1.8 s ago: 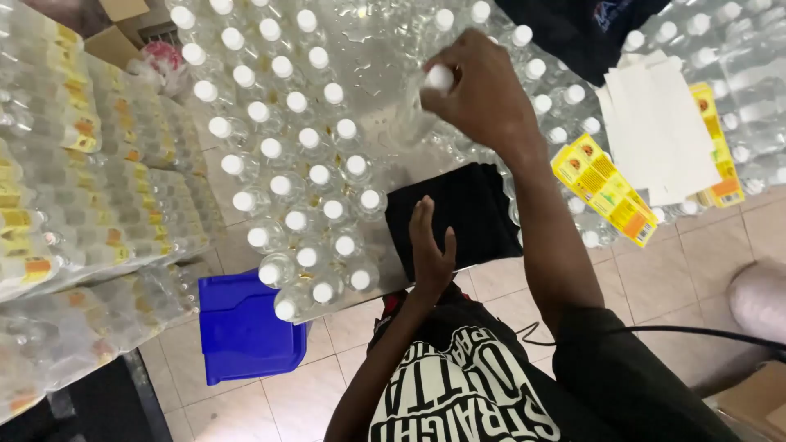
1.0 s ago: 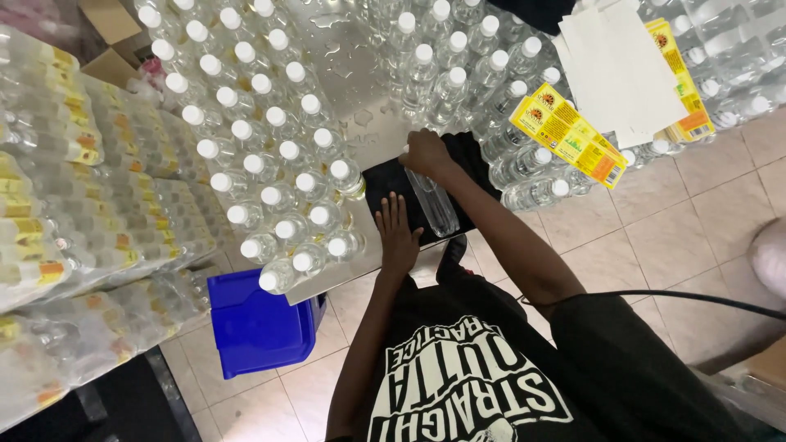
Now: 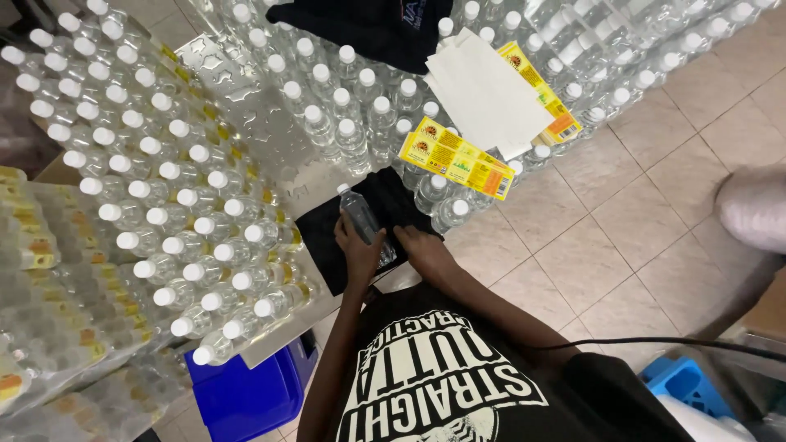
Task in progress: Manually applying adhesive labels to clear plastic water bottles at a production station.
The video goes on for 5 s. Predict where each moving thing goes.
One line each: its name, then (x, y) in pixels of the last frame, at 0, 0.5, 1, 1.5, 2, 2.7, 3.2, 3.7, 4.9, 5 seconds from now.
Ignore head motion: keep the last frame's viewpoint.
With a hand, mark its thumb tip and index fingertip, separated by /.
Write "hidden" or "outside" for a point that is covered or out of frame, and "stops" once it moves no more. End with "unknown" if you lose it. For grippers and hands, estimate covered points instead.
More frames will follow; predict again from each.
yellow adhesive label: (453, 166) (453, 166) (463, 176) (438, 214) (400, 219) (402, 244) (352, 255) (389, 228) (596, 158) (645, 169)
white label backing strip: hidden hidden hidden (438, 215) (399, 221) (400, 246) (349, 257) (372, 256) (464, 102) (482, 84)
left hand: (386, 229)/(340, 209) (375, 234)/(345, 215) (394, 215)/(377, 192) (376, 212)/(363, 189) (367, 234)/(368, 220) (386, 245)/(385, 230) (302, 239)/(269, 221) (359, 231)/(340, 212) (417, 64)/(426, 66) (434, 38)/(454, 41)
right hand: (409, 241)/(395, 228) (505, 202)/(489, 181) (497, 203)/(510, 196) (477, 195)/(480, 189) (421, 230)/(429, 206) (397, 236)/(398, 223) (424, 262)/(419, 256) (422, 218)/(416, 213) (654, 197)/(657, 186) (703, 204)/(709, 193)

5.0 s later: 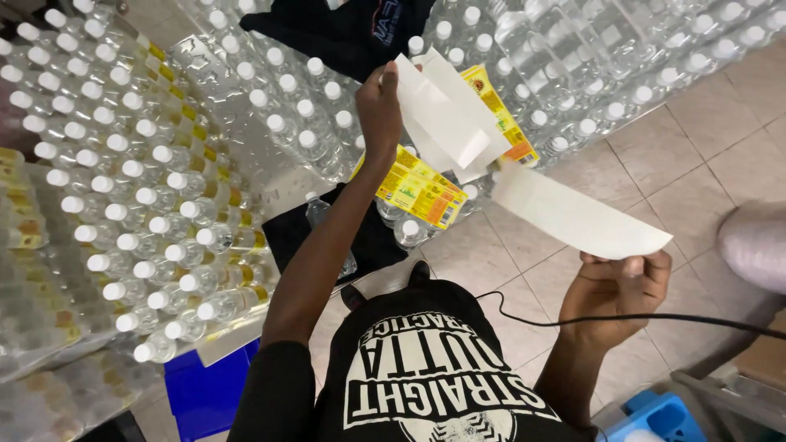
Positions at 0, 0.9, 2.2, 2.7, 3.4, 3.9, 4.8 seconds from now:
clear water bottle with white cap: (332, 235) (332, 235) (332, 235) (332, 235) (332, 235) (323, 242) (269, 265)
yellow adhesive label: (580, 217) (305, 231) (331, 257) (332, 257) (336, 256) (330, 259) (308, 277)
left hand: (390, 66)/(413, 69) (292, 260)/(285, 236) (321, 262)/(320, 269) (323, 263)/(320, 270) (329, 263)/(326, 268) (324, 266)/(322, 268) (261, 246)/(235, 235)
right hand: (632, 260)/(642, 248) (324, 275)/(310, 248) (347, 254)/(356, 251) (350, 257)/(355, 251) (347, 258)/(352, 254) (335, 261)/(349, 248) (298, 292)/(304, 240)

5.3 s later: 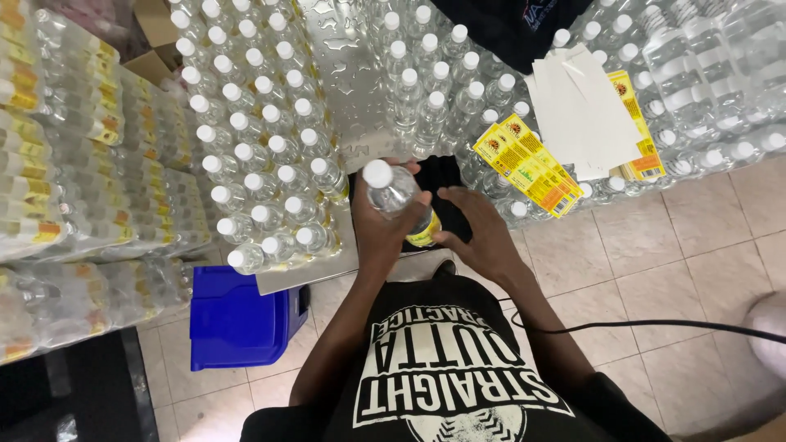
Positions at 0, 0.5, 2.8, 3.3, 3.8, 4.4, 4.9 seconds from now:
clear water bottle with white cap: (400, 203) (488, 174) (345, 223) stops
yellow adhesive label: (424, 230) (432, 174) hidden hidden hidden hidden hidden
left hand: (432, 197)/(396, 161) (464, 243)/(433, 192) (418, 208)/(407, 186) (421, 218)/(414, 196) (419, 223)/(409, 201) (413, 240)/(399, 212) (407, 241)/(396, 214)
right hand: (431, 237)/(441, 192) (465, 187)/(489, 160) (327, 40)/(337, 31) unknown

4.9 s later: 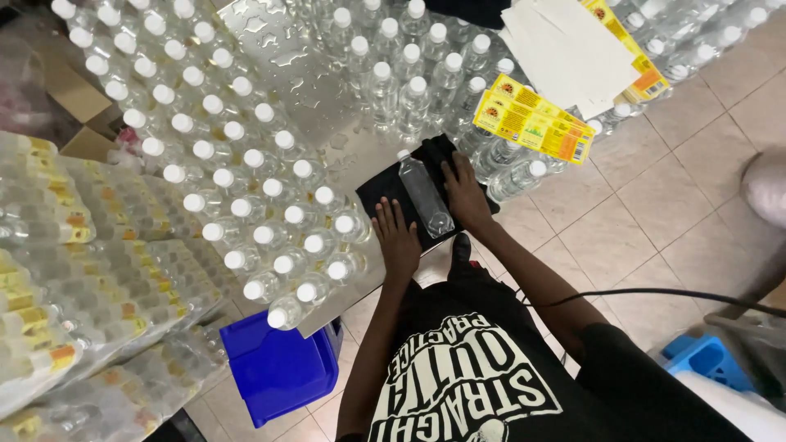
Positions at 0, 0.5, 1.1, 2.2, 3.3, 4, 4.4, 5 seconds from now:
yellow adhesive label: (529, 128) (529, 128) (529, 128) (510, 170) (464, 219) (568, 167) (621, 150) (761, 106)
white label backing strip: hidden hidden hidden (532, 166) (471, 219) (592, 160) (633, 124) (562, 43)
left hand: (415, 222)/(396, 200) (410, 220)/(391, 197) (547, 141)/(572, 123) (501, 166)/(492, 153) (449, 191)/(444, 175) (625, 174)/(604, 126) (649, 77)/(653, 92) outside
right hand: (446, 178)/(443, 158) (441, 178)/(438, 156) (479, 231)/(469, 214) (549, 158)/(543, 135) (526, 201)/(518, 182) (595, 156)/(587, 152) (671, 134)/(661, 126) outside

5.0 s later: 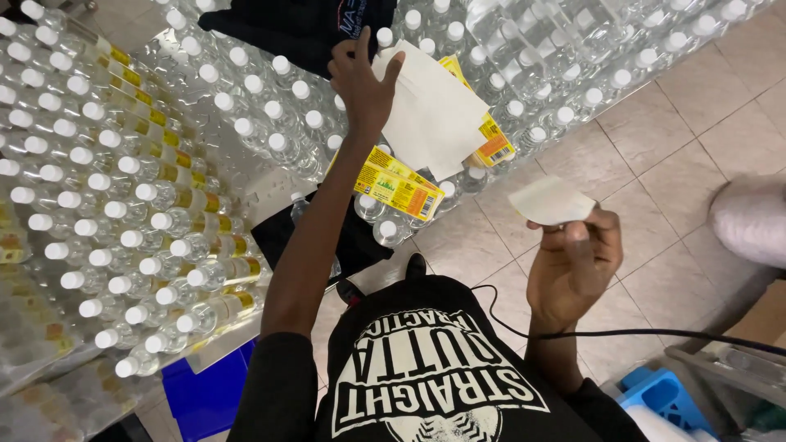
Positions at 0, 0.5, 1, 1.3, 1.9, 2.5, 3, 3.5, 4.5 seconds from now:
yellow adhesive label: (551, 201) (342, 214) (266, 269) (291, 286) (323, 256) (326, 256) (325, 258) stops
left hand: (398, 56)/(374, 37) (322, 271)/(306, 238) (234, 281)/(237, 274) (272, 285)/(261, 260) (318, 295)/(324, 285) (304, 263)/(307, 270) (303, 267)/(306, 272) (304, 268)/(306, 273) (278, 274)/(281, 272)
right hand: (574, 228)/(579, 217) (315, 270)/(308, 238) (312, 298)/(308, 295) (330, 273)/(325, 264) (329, 256)/(331, 249) (334, 249)/(344, 250) (332, 254)/(343, 252) (332, 255)/(340, 253) (314, 264)/(327, 239)

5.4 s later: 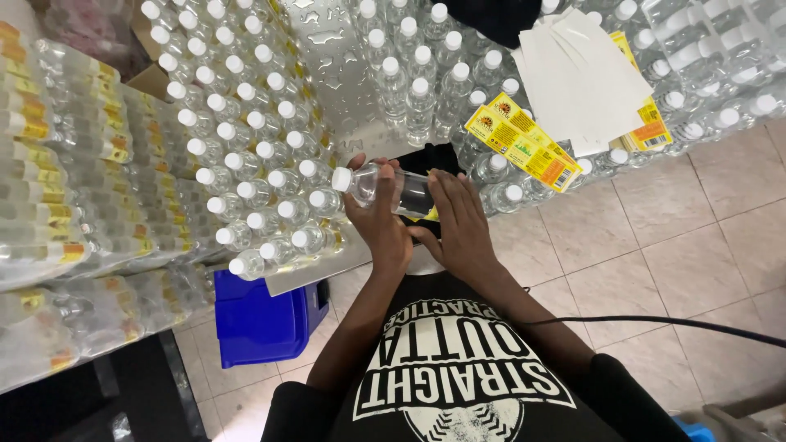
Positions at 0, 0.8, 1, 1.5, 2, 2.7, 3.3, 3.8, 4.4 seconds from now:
clear water bottle with white cap: (391, 192) (446, 175) (486, 160) (459, 238) (405, 246) (327, 233) stops
clear water bottle with white cap: (392, 92) (392, 92) (392, 92) (392, 92) (392, 92) (392, 92) (392, 92) (392, 92) (370, 134)
yellow adhesive label: (430, 212) (407, 196) (425, 160) (419, 222) (381, 248) hidden hidden hidden hidden
left hand: (386, 166)/(361, 158) (473, 197)/(415, 135) (451, 222)/(428, 185) (408, 248)/(419, 191) (399, 237)/(396, 220) (375, 236)/(376, 211) (385, 211)/(408, 185) (409, 206)/(383, 179) (404, 223)/(379, 193)
right hand: (405, 231)/(429, 176) (430, 198)/(466, 160) (460, 181)/(494, 149) (429, 256)/(450, 207) (400, 272)/(400, 224) (345, 242)/(371, 198) (396, 177)/(398, 150) (377, 133)/(383, 109) (370, 125)/(385, 115)

